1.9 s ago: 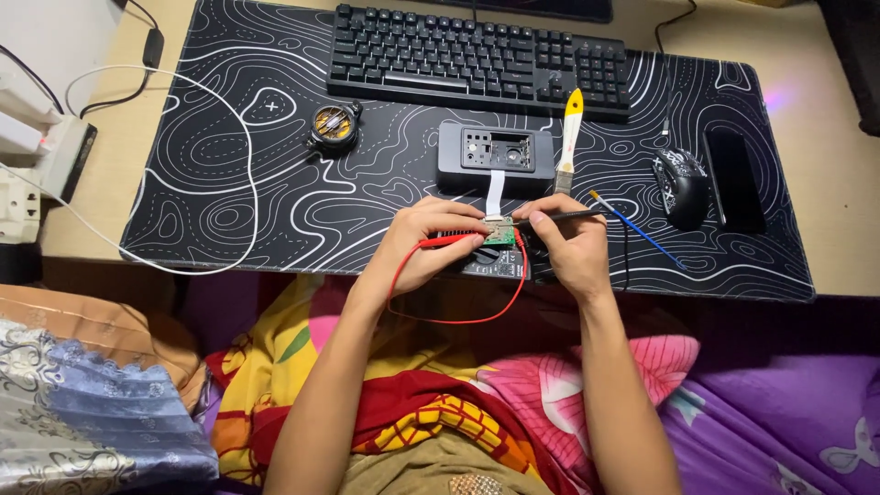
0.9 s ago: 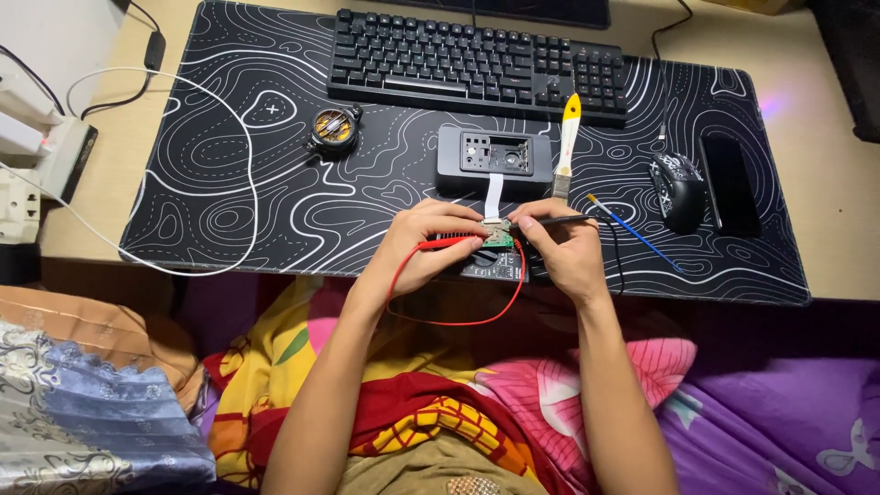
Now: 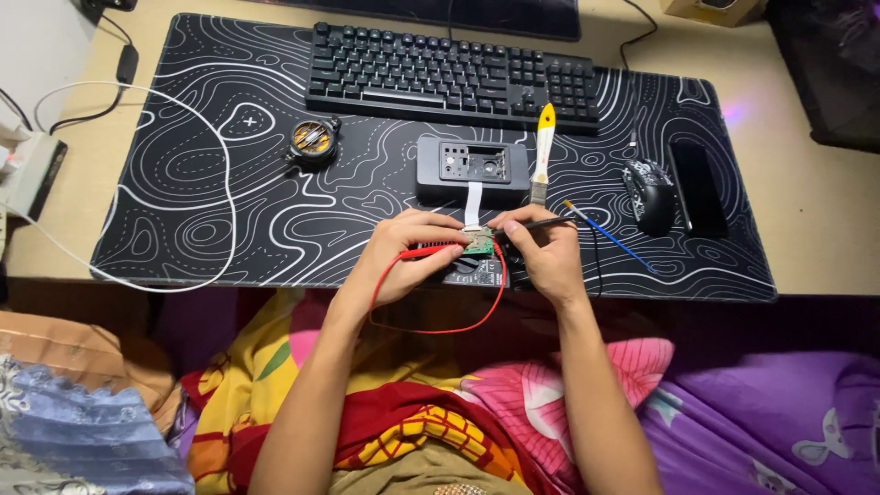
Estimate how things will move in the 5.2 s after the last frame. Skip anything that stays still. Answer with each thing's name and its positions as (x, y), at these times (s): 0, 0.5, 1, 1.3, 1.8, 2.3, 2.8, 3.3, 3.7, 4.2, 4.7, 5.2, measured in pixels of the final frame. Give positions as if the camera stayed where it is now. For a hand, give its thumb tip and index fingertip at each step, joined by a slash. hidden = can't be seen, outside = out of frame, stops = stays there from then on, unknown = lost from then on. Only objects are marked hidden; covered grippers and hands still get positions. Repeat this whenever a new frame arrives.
left hand: (459, 249)/(469, 241) (460, 249)/(470, 240) (460, 249)/(468, 240) (460, 249)/(470, 240) (460, 249)/(469, 241) (460, 249)/(470, 240) (460, 249)/(470, 240) (461, 249)/(469, 241) (461, 248)/(469, 241) (461, 249)/(469, 241) (461, 249)/(470, 239) (458, 255)/(461, 222)
right hand: (503, 220)/(497, 226) (505, 219)/(497, 223) (501, 222)/(495, 226) (503, 220)/(497, 226) (506, 220)/(500, 226) (506, 219)/(501, 226) (508, 218)/(502, 226) (499, 224)/(496, 227) (497, 224)/(492, 222) (491, 228)/(487, 225) stops

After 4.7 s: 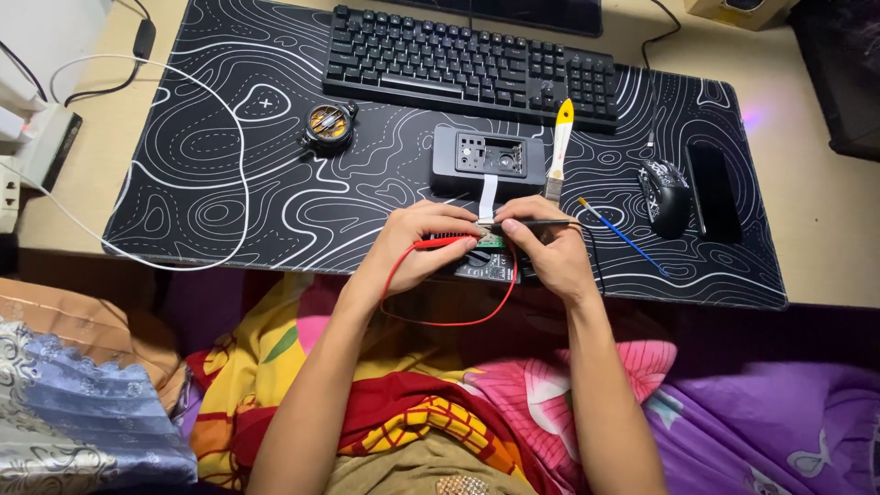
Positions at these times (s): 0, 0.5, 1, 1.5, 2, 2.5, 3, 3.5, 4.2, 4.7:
left hand: (474, 242)/(483, 232) (470, 248)/(475, 215) (471, 247)/(475, 213) (473, 244)/(476, 230) stops

